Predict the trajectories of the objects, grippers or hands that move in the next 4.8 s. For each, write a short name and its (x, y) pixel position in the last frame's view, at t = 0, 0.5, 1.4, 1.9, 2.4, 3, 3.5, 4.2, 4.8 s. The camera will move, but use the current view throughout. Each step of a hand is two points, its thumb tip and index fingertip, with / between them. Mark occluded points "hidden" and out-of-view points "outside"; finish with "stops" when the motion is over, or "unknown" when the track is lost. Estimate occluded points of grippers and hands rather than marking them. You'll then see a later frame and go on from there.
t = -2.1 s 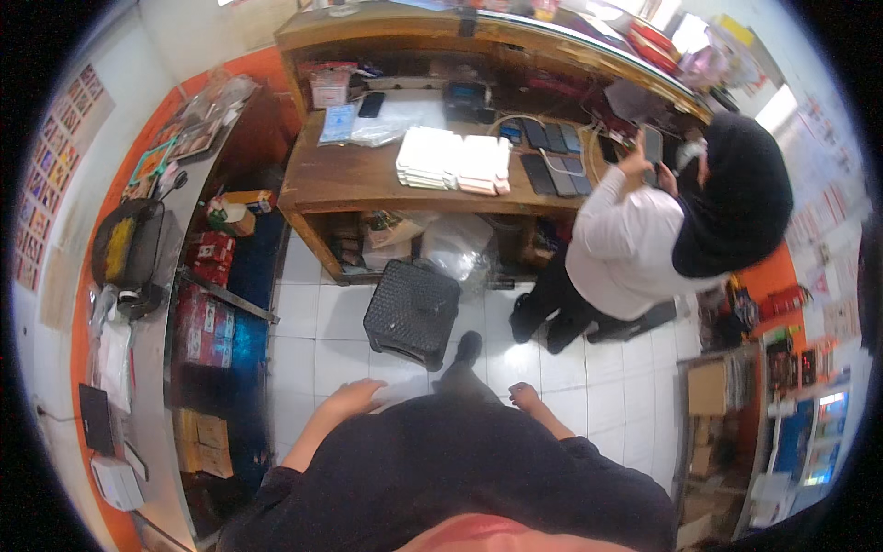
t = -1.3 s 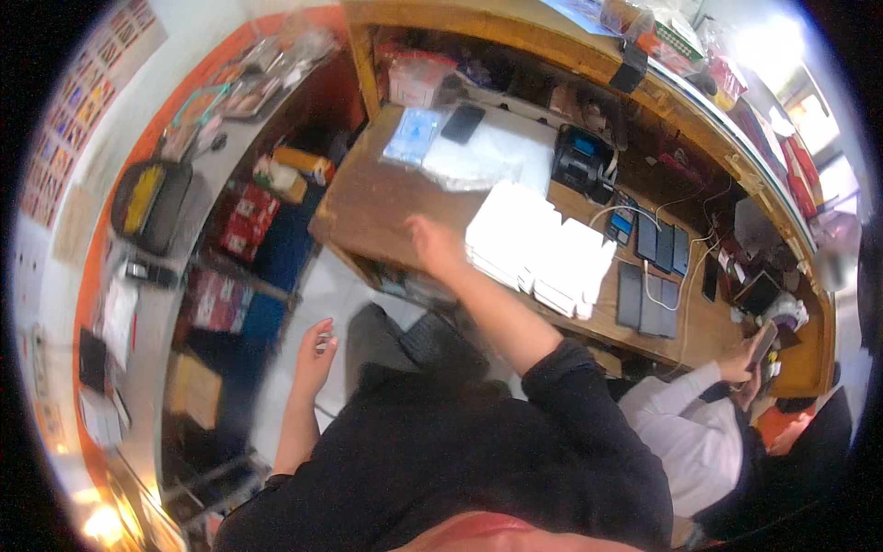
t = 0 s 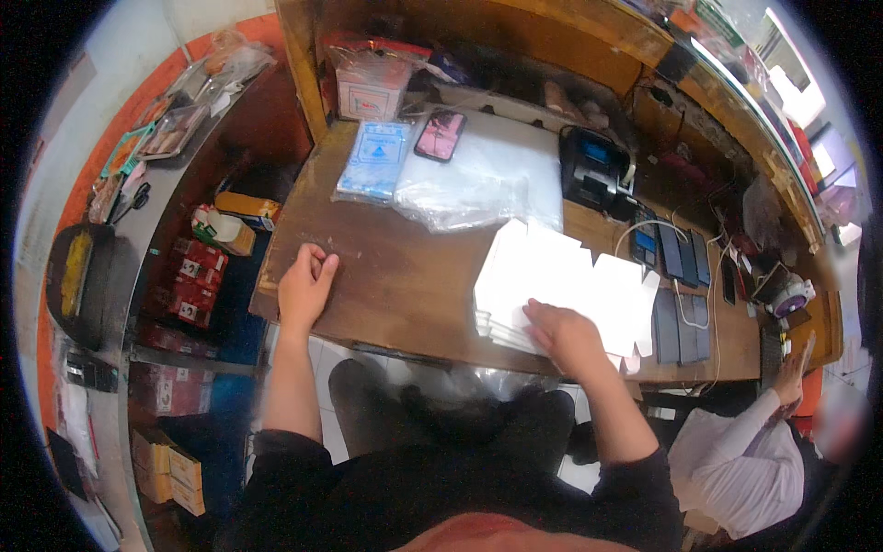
yellow, green and orange folding food box: (559, 283) (567, 290) (426, 448) (437, 446) (414, 438) (414, 421) (435, 406) (456, 405) (442, 439)
left hand: (333, 258)/(320, 259) (333, 247)/(318, 249) (417, 429)/(414, 414) (446, 453)/(445, 429) (394, 429)/(394, 420) (402, 412)/(400, 407) (434, 410)/(434, 398) (453, 431)/(462, 418) (433, 439)/(430, 434)
right hand: (529, 339)/(530, 309) (531, 312)/(535, 308) (453, 441)/(452, 442) (452, 440)/(452, 435) (427, 435)/(426, 411) (438, 407)/(441, 401) (439, 417)/(440, 415) (472, 439)/(480, 409) (465, 439)/(461, 433)

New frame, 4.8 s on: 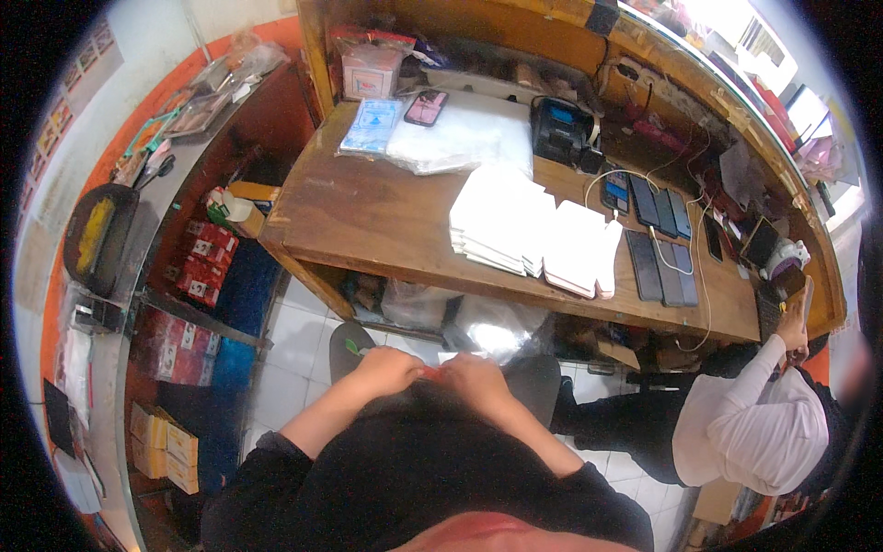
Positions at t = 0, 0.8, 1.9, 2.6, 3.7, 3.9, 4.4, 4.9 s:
yellow, green and orange folding food box: (425, 368) (426, 383) (398, 341) (395, 325) (413, 342) (412, 327) (422, 349) (453, 334)
left hand: (417, 373)/(416, 370) (421, 390)/(420, 383) (420, 339)/(414, 333) (437, 353)/(436, 337) (412, 325)/(413, 312) (423, 327)/(425, 314) (377, 318)/(391, 325) (426, 346)/(430, 346)
right hand: (449, 374)/(446, 370) (434, 385)/(428, 372) (432, 344)/(436, 353) (420, 338)/(417, 320) (431, 343)/(435, 341) (428, 334)/(429, 333) (449, 320)/(453, 306) (447, 354)/(446, 345)

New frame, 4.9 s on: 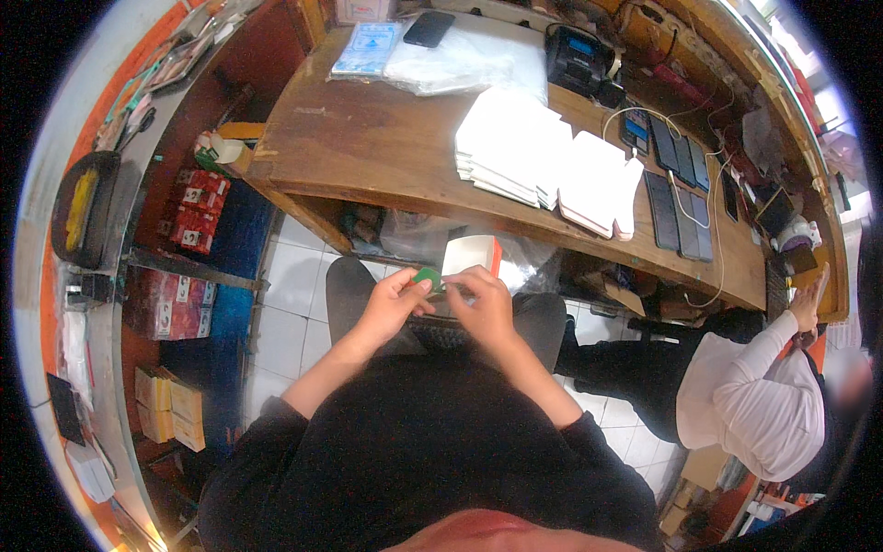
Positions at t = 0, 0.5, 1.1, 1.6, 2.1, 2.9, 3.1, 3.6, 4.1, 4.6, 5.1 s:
yellow, green and orange folding food box: (458, 269) (457, 271) (457, 273) (440, 306) (409, 272) (414, 214) (413, 223) (386, 228) (383, 107) (385, 123) (385, 123)
yellow, green and orange folding food box: hidden hidden hidden hidden hidden hidden hidden hidden (550, 151) (547, 153) (571, 108)
left hand: (429, 283)/(433, 282) (429, 311)/(440, 294) (430, 318)/(436, 305) (405, 295)/(396, 291) (380, 184)/(385, 204) (378, 198)/(387, 192) (392, 214)/(391, 203) (342, 213)/(341, 186) (320, 219)/(307, 195) (341, 217)/(332, 193) (351, 236)/(327, 203)
right hand: (451, 291)/(451, 281) (448, 309)/(443, 307) (443, 311)/(443, 307) (438, 279)/(440, 237) (421, 214)/(417, 213) (439, 206)/(446, 177) (421, 242)/(419, 204) (421, 251)/(404, 218) (384, 153)/(414, 108) (508, 168)/(514, 162) (587, 144)/(587, 126)

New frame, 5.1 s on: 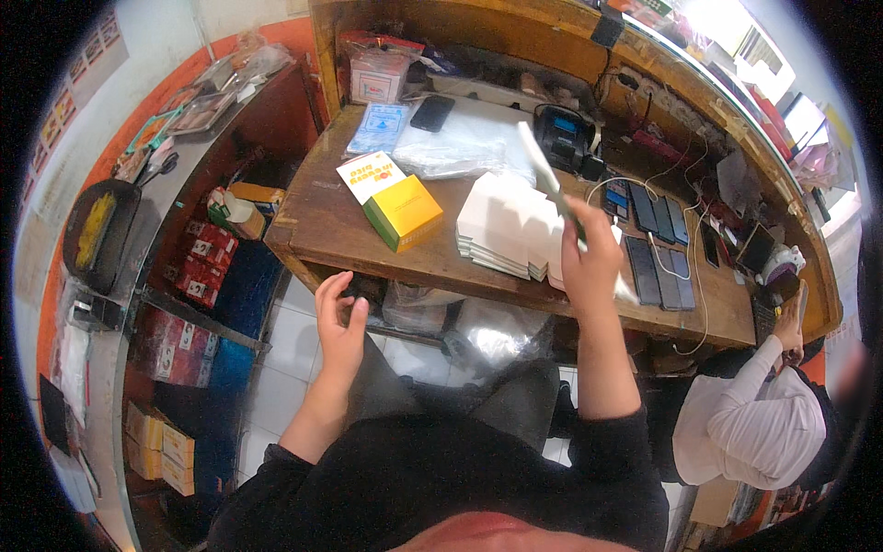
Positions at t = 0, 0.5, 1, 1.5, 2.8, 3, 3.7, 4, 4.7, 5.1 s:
yellow, green and orange folding food box: (555, 190) (435, 365) (433, 356) (430, 368) (428, 338) (437, 335) (457, 365) (446, 379) (437, 392) (446, 394)
left hand: (366, 303)/(344, 272) (423, 344)/(413, 338) (436, 362)/(442, 344) (439, 386)/(439, 365) (420, 346)/(418, 342) (430, 346)/(427, 340) (459, 380)/(460, 362) (433, 381)/(435, 378) (433, 396)/(432, 390) (441, 405)/(435, 396)
right hand: (570, 220)/(569, 204) (457, 356)/(455, 344) (451, 360)/(450, 357) (442, 362)/(440, 348) (433, 363)/(438, 358) (437, 364)/(441, 362) (479, 376)/(486, 371) (468, 383)/(469, 376) (454, 402)/(446, 398) (453, 383)/(451, 374)

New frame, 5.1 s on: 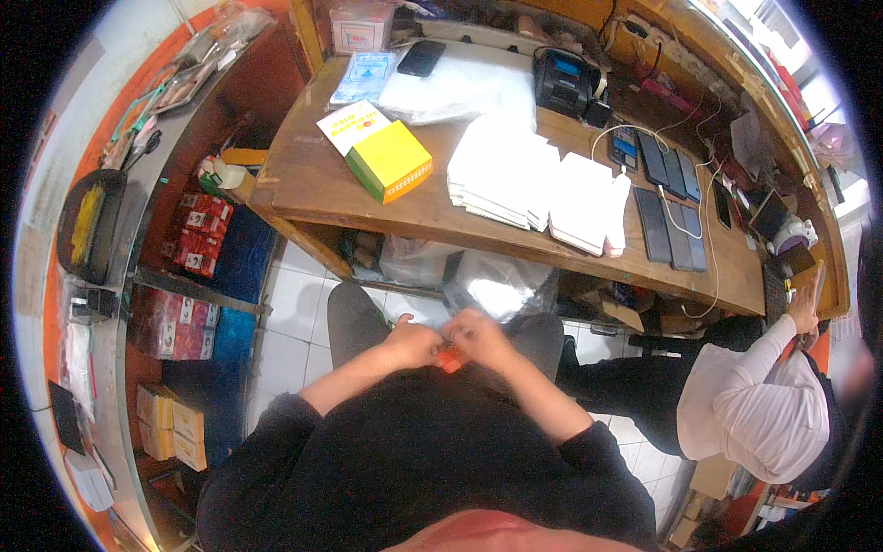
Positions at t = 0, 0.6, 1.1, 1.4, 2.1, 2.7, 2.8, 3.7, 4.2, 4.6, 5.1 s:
yellow, green and orange folding food box: (441, 353) (422, 323) (414, 322) (415, 316) (408, 308) (437, 324) (427, 324) (423, 316) (420, 305) (427, 327) (453, 312)
left hand: (438, 364)/(432, 354) (437, 291)/(455, 312) (437, 320)/(437, 314) (434, 317)/(429, 312) (454, 342)/(455, 325) (421, 297)/(427, 296) (423, 297)/(429, 295) (429, 301)/(428, 293) (440, 311)/(439, 296) (393, 297)/(407, 307) (435, 313)/(437, 321)
right hand: (450, 340)/(447, 332) (460, 321)/(457, 314) (469, 309)/(472, 308) (444, 322)/(449, 324) (427, 323)/(423, 311) (453, 301)/(457, 298) (453, 301)/(456, 299) (441, 310)/(442, 313) (442, 309)/(442, 304) (457, 306)/(459, 293) (455, 321)/(452, 313)

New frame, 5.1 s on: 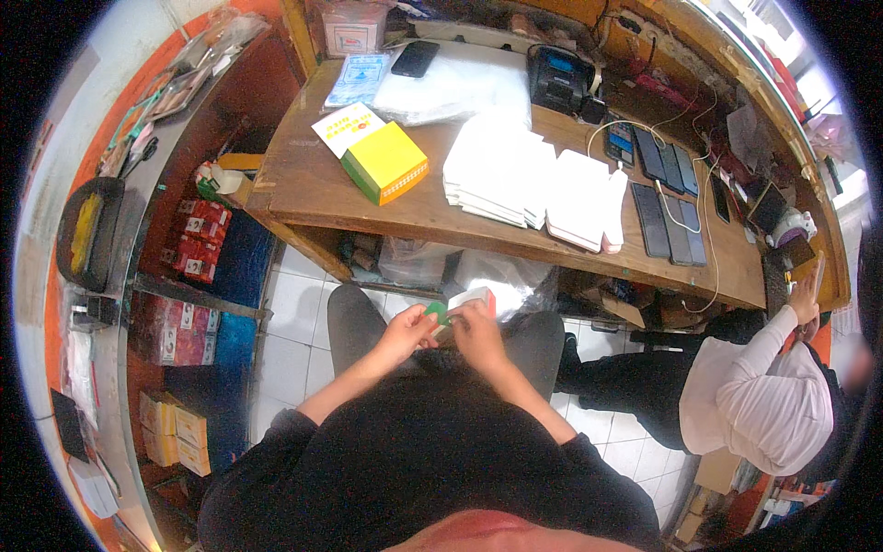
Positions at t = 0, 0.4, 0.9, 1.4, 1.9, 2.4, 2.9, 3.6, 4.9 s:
yellow, green and orange folding food box: (453, 312) (472, 304) (468, 310) (474, 333) (474, 330) (436, 278) (446, 243) (443, 253) (372, 148)
left hand: (435, 314)/(437, 321) (435, 340)/(445, 329) (431, 347)/(444, 337) (434, 352)/(438, 349) (442, 317)/(446, 296) (417, 213)/(423, 214) (416, 238)/(422, 231) (420, 256)/(424, 236) (353, 276)/(344, 247)
right hand: (455, 321)/(452, 313) (446, 342)/(442, 336) (445, 342)/(440, 337) (439, 347)/(433, 333) (463, 282)/(465, 261) (452, 240)/(451, 247) (479, 248)/(482, 225) (469, 264)/(500, 210) (470, 203)/(484, 163)

